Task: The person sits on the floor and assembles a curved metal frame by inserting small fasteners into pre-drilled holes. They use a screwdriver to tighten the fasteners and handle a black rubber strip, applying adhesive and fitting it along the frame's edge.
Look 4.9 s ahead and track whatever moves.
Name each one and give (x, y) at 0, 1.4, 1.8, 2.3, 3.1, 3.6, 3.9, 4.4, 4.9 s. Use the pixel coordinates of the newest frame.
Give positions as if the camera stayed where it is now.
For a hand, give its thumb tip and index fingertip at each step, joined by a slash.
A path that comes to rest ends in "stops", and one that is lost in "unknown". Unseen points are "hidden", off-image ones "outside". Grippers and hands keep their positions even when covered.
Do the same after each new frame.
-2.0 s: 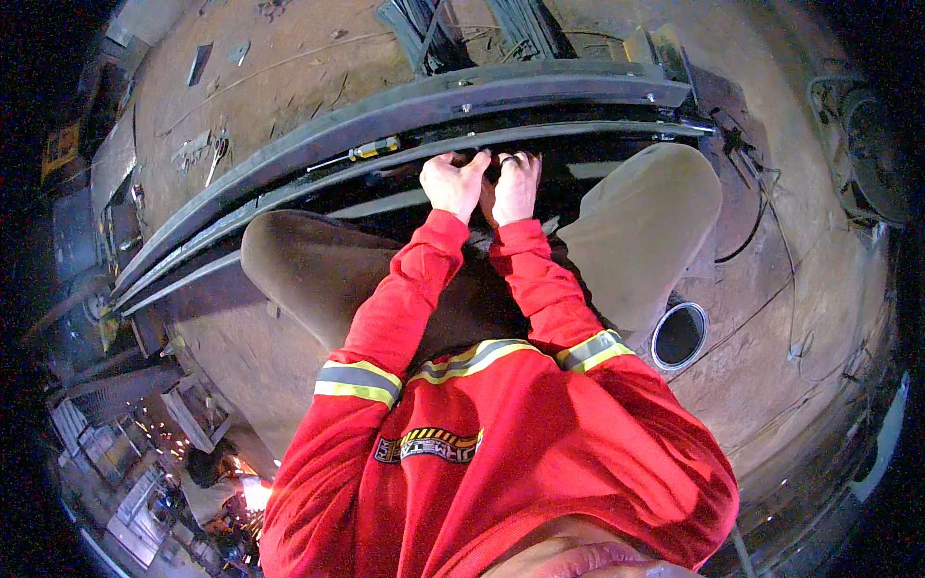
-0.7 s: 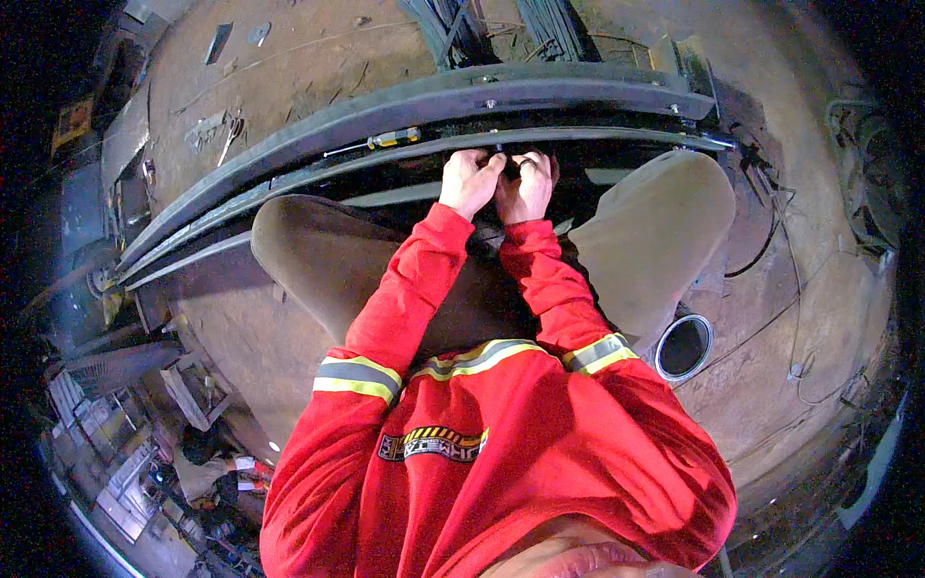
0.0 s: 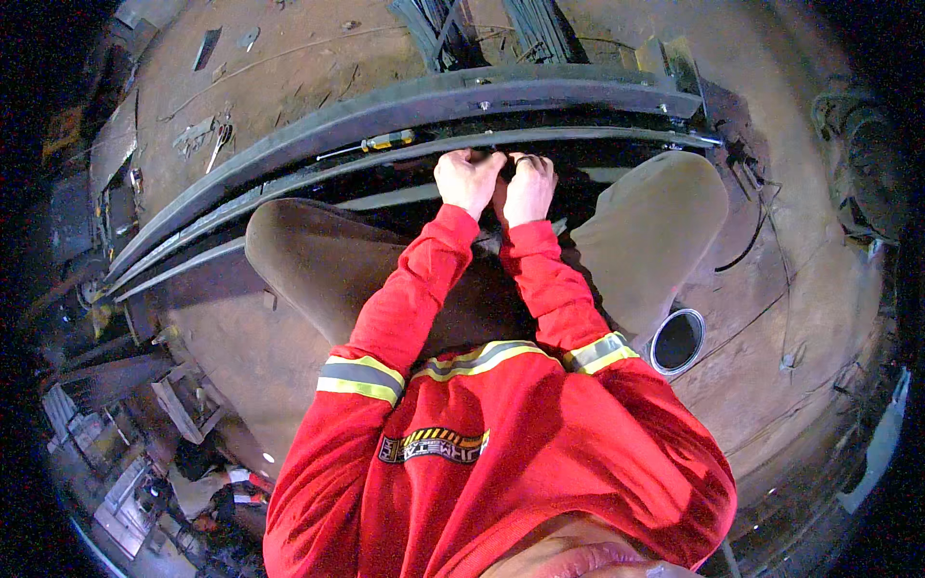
left hand: (503, 155)/(485, 164) (438, 156)/(452, 158) (435, 149)/(452, 158) (442, 154)/(455, 164) (504, 160)/(492, 159) (499, 157)/(492, 157) (497, 160)/(497, 160) (442, 157)/(446, 160) (454, 164)/(452, 172)
right hand: (507, 168)/(513, 156) (520, 162)/(507, 160) (525, 156)/(501, 166) (522, 155)/(507, 170) (508, 164)/(491, 163) (511, 159)/(490, 157) (512, 160)/(490, 157) (517, 158)/(495, 169) (517, 163)/(506, 172)

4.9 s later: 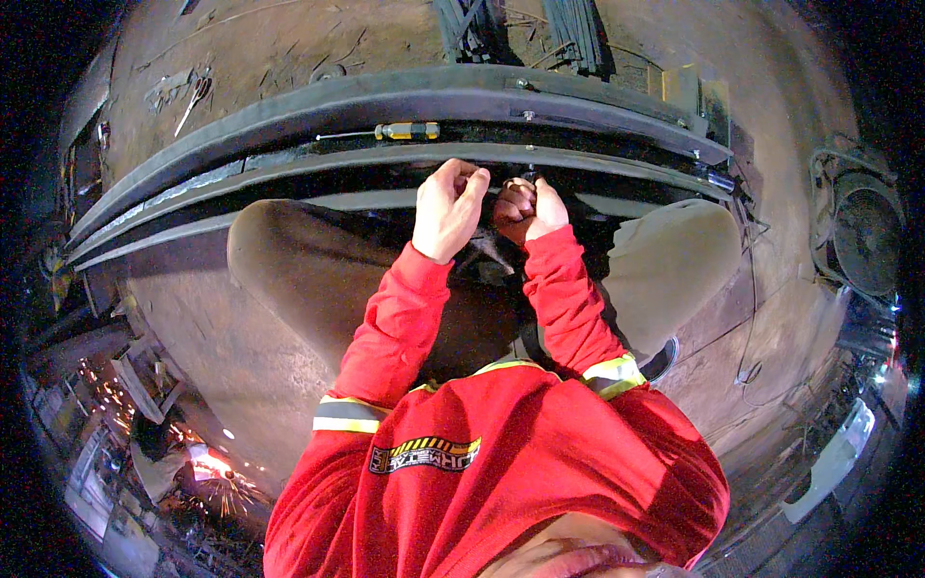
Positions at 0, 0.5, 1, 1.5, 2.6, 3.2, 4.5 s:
small black nut driver with metal socket: (529, 181) (524, 167) (520, 171) (522, 174) (521, 171) (515, 176) (512, 168)
left hand: (481, 173)/(475, 179) (525, 169)/(513, 171) (518, 163)/(516, 167) (475, 172)/(470, 170) (526, 165)/(525, 174) (476, 171)/(478, 165) (518, 165)/(517, 170)
right hand: (536, 174)/(527, 185) (516, 173)/(500, 169) (528, 167)/(506, 162) (534, 167)/(519, 183) (527, 169)/(508, 165) (535, 168)/(509, 177) (521, 168)/(494, 162)

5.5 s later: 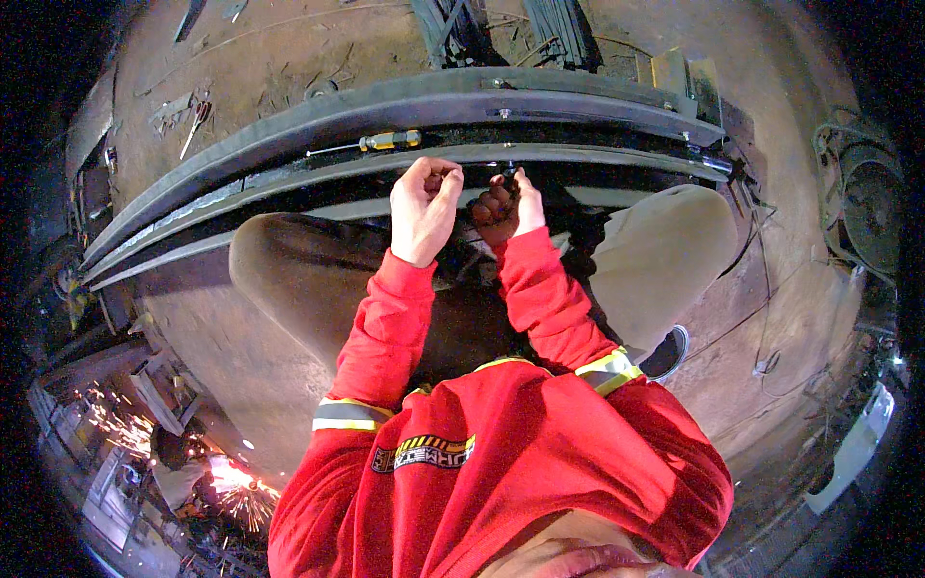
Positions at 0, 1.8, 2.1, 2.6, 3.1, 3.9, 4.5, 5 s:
small black nut driver with metal socket: (509, 182) (502, 171) (500, 174) (501, 173) (504, 174) (508, 173) (681, 206) (664, 164)
left hand: (455, 171)/(456, 171) (488, 167)/(489, 169) (459, 162)/(468, 167) (465, 162)/(468, 175) (466, 158)/(466, 172) (463, 146)/(463, 165) (582, 251)/(584, 242) (626, 182)/(622, 177)
right hand: (518, 167)/(498, 176) (515, 169)/(489, 166) (517, 168)/(495, 168) (526, 169)/(504, 179) (522, 164)/(498, 174) (514, 168)/(498, 176) (686, 208)/(677, 211) (666, 160)/(659, 165)

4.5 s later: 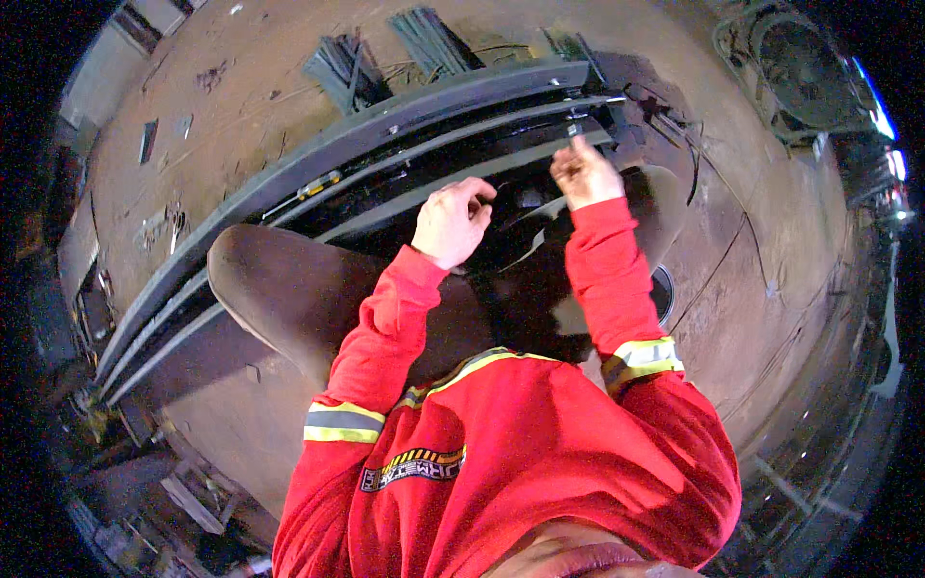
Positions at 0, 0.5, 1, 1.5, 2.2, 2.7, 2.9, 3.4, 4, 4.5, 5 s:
small black nut driver with metal socket: (575, 139) (559, 121) (559, 129) (575, 135) stops
left hand: (489, 204)/(488, 197) (526, 147)/(523, 147) (550, 139)/(552, 142) (570, 132)/(570, 137) (582, 129)/(572, 122) (579, 129)/(575, 131) (579, 125)/(567, 114) (574, 128)/(567, 123) (576, 121)/(570, 123) (574, 124)/(566, 130) (575, 118)/(565, 120)
right hand: (581, 138)/(574, 145) (558, 117)/(555, 123) (561, 126)/(561, 129) (586, 129)/(574, 143) (580, 141)/(570, 146) (581, 134)/(564, 144) (581, 130)/(565, 146) (573, 136)/(557, 149) (578, 138)/(561, 143) (575, 127)/(563, 152) (568, 141)/(560, 140)

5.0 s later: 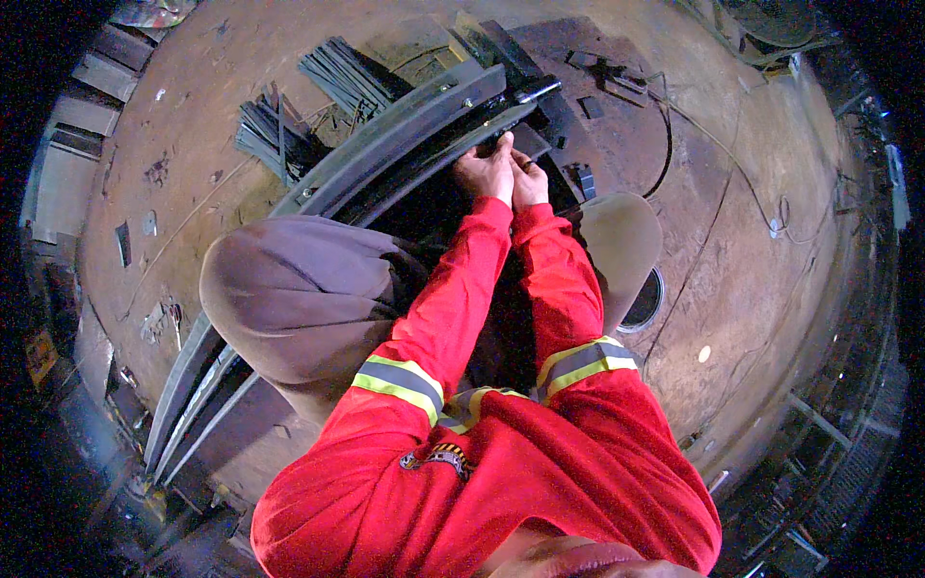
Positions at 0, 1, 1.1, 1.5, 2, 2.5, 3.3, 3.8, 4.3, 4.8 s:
left hand: (503, 132)/(495, 135) (496, 136)/(493, 136) (490, 142)/(497, 146) (504, 138)/(498, 139) (494, 139)/(493, 140) (502, 139)/(494, 140) (456, 179)/(463, 179) (498, 162)/(498, 166) (498, 144)/(503, 147) (436, 225)/(443, 224)

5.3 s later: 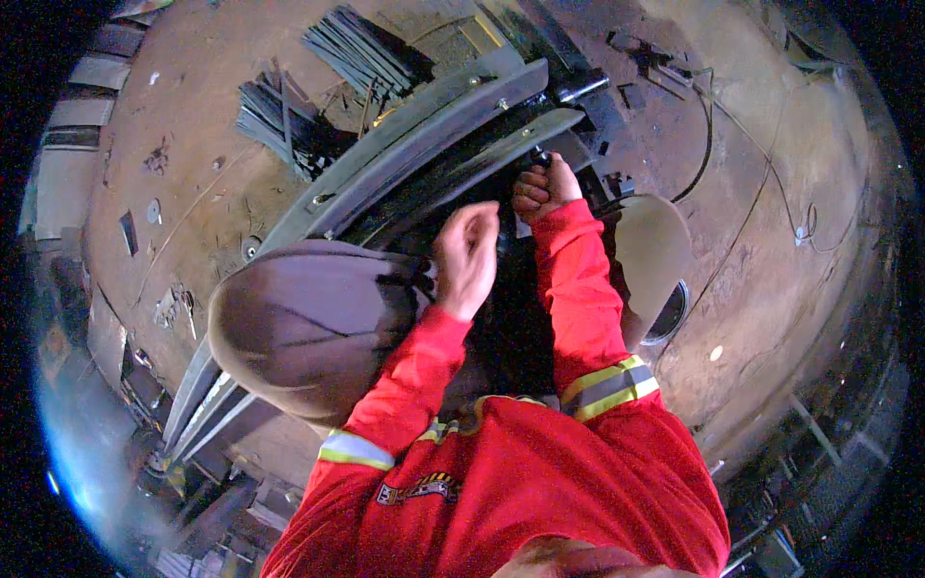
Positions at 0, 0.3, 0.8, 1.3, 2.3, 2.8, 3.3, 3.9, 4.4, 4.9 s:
small black nut driver with metal socket: (542, 159) (540, 143) (542, 146) (531, 154) (572, 149) (555, 144) (530, 147) (524, 146) (530, 154) (493, 123)
left hand: (493, 214)/(494, 206) (538, 141)/(537, 142) (541, 127)/(529, 131) (482, 224)/(492, 217) (486, 248)/(491, 239) (547, 145)/(534, 136) (528, 139)/(530, 144) (365, 275)/(388, 263) (372, 277)/(392, 285) (357, 250)/(373, 256)
right hand: (552, 151)/(538, 169) (546, 130)/(526, 139) (537, 148)/(540, 141) (535, 154)/(532, 152) (565, 133)/(565, 143) (566, 129)/(544, 132) (524, 150)/(532, 136) (532, 148)/(530, 145) (544, 146)/(525, 156) (512, 114)/(495, 133)

